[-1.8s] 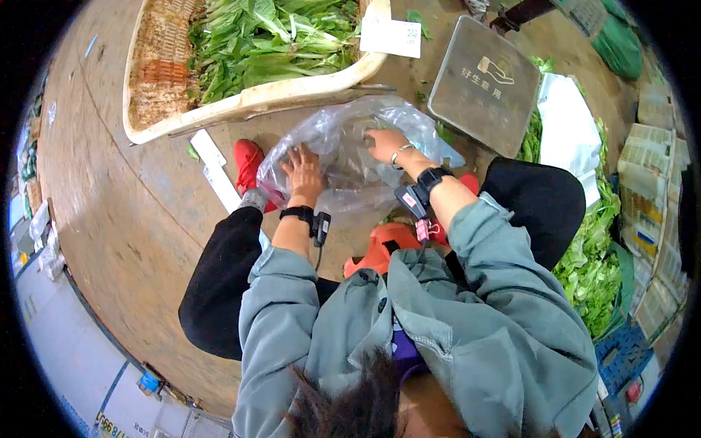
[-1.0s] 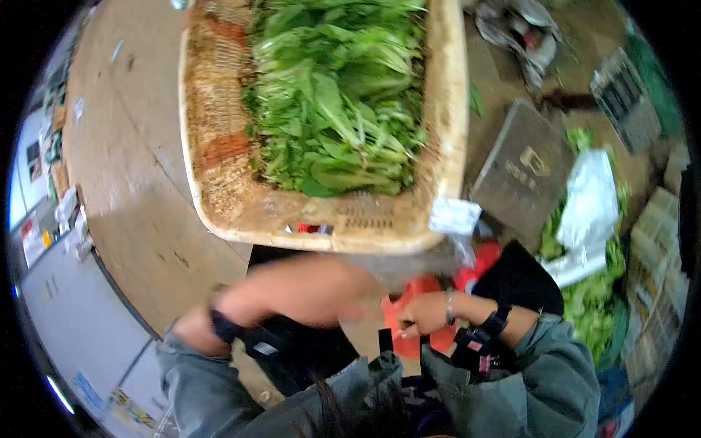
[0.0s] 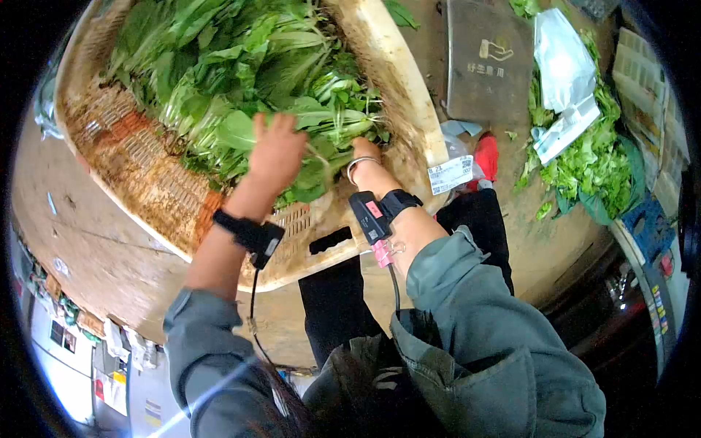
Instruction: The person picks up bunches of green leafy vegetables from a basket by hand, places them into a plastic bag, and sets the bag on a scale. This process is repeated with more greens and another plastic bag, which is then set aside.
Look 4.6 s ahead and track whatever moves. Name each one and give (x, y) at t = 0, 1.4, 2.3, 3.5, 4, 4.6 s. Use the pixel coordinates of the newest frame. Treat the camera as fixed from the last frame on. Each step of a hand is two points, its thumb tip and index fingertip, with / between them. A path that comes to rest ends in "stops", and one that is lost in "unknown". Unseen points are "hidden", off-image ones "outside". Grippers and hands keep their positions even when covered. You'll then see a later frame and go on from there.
clear plastic bag: (458, 151) (458, 151) (458, 151) (458, 151) (451, 150) (476, 165)
bunch of leafy greens: (318, 148) (312, 136) (267, 81) (414, 184) (409, 156) (427, 170)
left hand: (278, 149)/(285, 128) (322, 119)/(311, 89) (307, 39)/(281, 5) (446, 164)/(425, 142) (427, 172)/(420, 137) (431, 171)/(420, 159)
right hand: (349, 134)/(345, 138) (324, 102)/(324, 98) (304, 34)/(288, 33) (435, 175)/(424, 171) (444, 159)/(448, 155) (536, 148)/(529, 149)

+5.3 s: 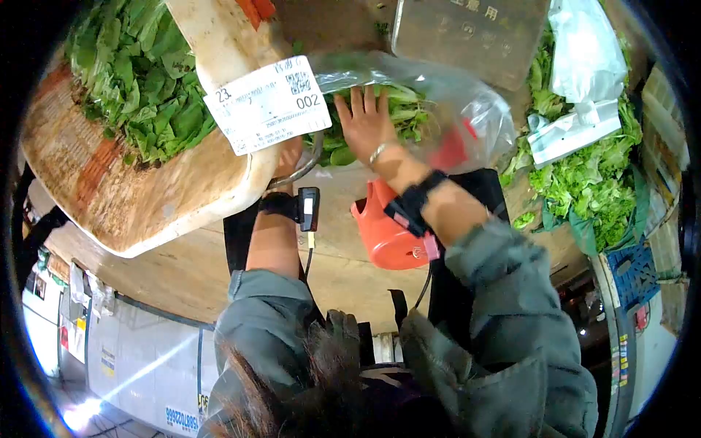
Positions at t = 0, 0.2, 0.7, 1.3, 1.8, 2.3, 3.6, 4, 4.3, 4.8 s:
clear plastic bag: (411, 115) (394, 121) (409, 124) (439, 123) (330, 166) hidden hidden hidden hidden hidden
bunch of leafy greens: (372, 123) (346, 135) (361, 138) (372, 141) (351, 148) hidden hidden hidden hidden hidden
bunch of leafy greens: hidden hidden hidden hidden hidden (80, 96) (70, 76) (62, 72) (57, 81) hidden
left hand: (296, 119)/(283, 104) (271, 141)/(260, 124) (295, 142)/(286, 121) (301, 139)/(287, 122) (288, 272)/(307, 242) (135, 140)/(147, 133) (82, 89)/(100, 79) (61, 87)/(79, 73) (57, 83)/(72, 76) unknown
right hand: (348, 122)/(335, 103) (354, 112)/(340, 102) (378, 115)/(365, 102) (388, 112)/(363, 98) (379, 162)/(377, 139) (80, 98)/(79, 90) unknown

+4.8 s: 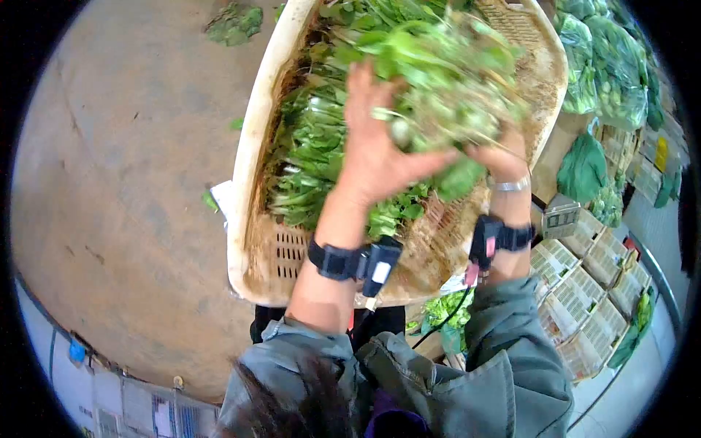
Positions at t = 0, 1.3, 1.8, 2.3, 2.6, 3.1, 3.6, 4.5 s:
clear plastic bag: hidden (318, 267) (318, 267) (366, 286) (393, 281) (406, 296) (383, 292) (419, 312)
bunch of leafy greens: (444, 88) (355, 278) (359, 277) (377, 285) (383, 288) (395, 284) (379, 280) (387, 276)
left hand: (461, 173)/(419, 90) (325, 259)/(329, 253) (326, 262)/(336, 259) (344, 295)/(338, 293) (332, 263)/(319, 252) (337, 289)/(341, 287) (341, 294)/(331, 282) (330, 333)/(333, 337)
right hand: (475, 151)/(479, 113) (351, 259)/(355, 246) (347, 265)/(343, 256) (355, 266)/(350, 257) (383, 284)/(379, 275) (420, 311)/(422, 308) (346, 282)/(346, 272) (451, 320)/(468, 305)

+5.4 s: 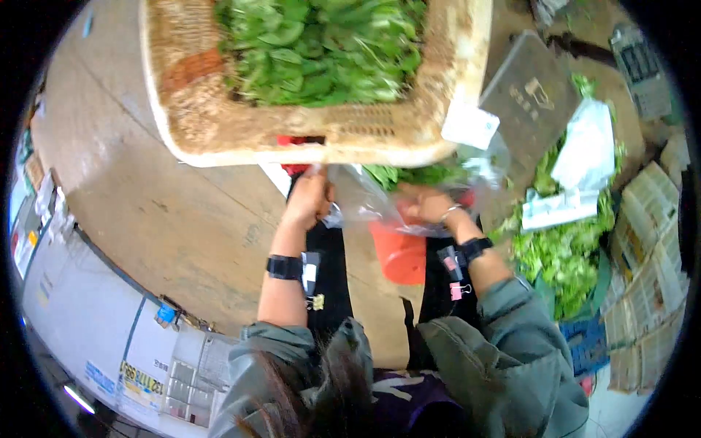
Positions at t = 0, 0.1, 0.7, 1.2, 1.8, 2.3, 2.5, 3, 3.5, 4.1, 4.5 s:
clear plastic bag: (405, 195) (407, 195) (272, 159) stops
bunch of leafy greens with roots: hidden hidden (267, 16) (276, 18) (272, 13) (272, 13) (261, 18) (270, 23) (256, 48) (232, 24) outside
left hand: (330, 165)/(340, 187) (326, 164)/(330, 173) (254, 39)/(263, 41) (263, 37)/(258, 54) (254, 32)/(258, 47) (245, 27)/(261, 50) (230, 43)/(260, 49) (242, 30)/(262, 39) (229, 59)/(253, 47) (233, 4)/(241, 16) outside/(212, 11)
right hand: (418, 190)/(420, 170) (490, 144)/(513, 131) (274, 10)/(286, 3) (246, 8)/outside (244, 7)/outside (237, 9)/outside (214, 33)/(237, 15) (247, 22)/(255, 23) (219, 33)/(247, 26) (213, 2)/outside outside

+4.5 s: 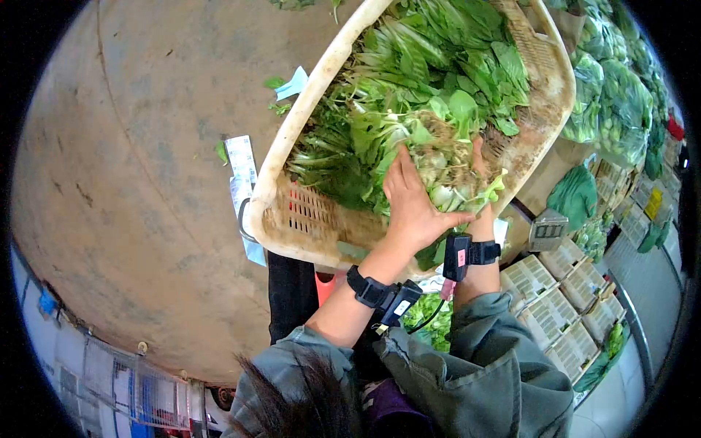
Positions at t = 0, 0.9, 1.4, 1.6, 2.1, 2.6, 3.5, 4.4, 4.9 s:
bunch of leafy greens with roots: (438, 164) (432, 155) (425, 159) (429, 154) (431, 155) (462, 221) (463, 290) (410, 345) (416, 289)
left hand: (466, 215)/(403, 145) (412, 125)/(389, 88) (416, 118)/(391, 104) (435, 131)/(404, 104) (435, 124)/(410, 103) (417, 244)/(441, 176) (504, 336)/(516, 292) (427, 324)/(414, 311) (425, 295)/(427, 276)
right hand: (492, 158)/(443, 141) (491, 153)/(459, 135) (493, 153)/(467, 137) (478, 127)/(458, 128) (463, 143)/(457, 134) (476, 285)/(487, 222) (461, 306)/(465, 282) (420, 330)/(412, 328) (419, 284)/(413, 279)

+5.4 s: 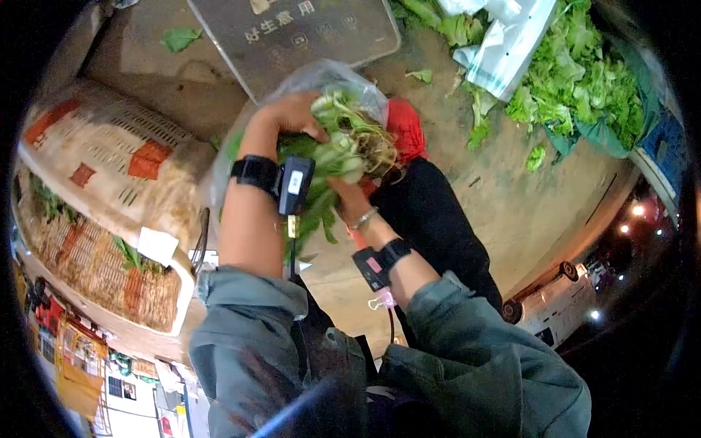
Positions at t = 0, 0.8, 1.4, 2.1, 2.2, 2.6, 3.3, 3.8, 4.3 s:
clear plastic bag: (307, 109) (284, 151) (255, 186) (267, 176) (274, 173) (230, 196) (292, 193) (260, 236) (198, 316)
bunch of leafy greens with roots: (318, 159) (304, 155) (317, 149) (315, 158) (314, 159) (312, 160) (285, 189) (280, 220) (280, 220)
left hand: (328, 141)/(323, 105) (320, 169)/(289, 120) (314, 161)/(304, 117) (322, 192)/(325, 175) (320, 186)/(317, 173) (350, 173)/(358, 145) (264, 271)/(240, 257) (239, 309)/(227, 287) (160, 270)/(158, 264)
right hand: (329, 196)/(326, 176) (366, 116)/(385, 112) (322, 107)/(318, 113) (384, 142)/(372, 141) (399, 161)/(385, 159) (316, 155)/(269, 155) (297, 188)/(255, 168) (282, 222)/(262, 197) (134, 260)/(128, 260)

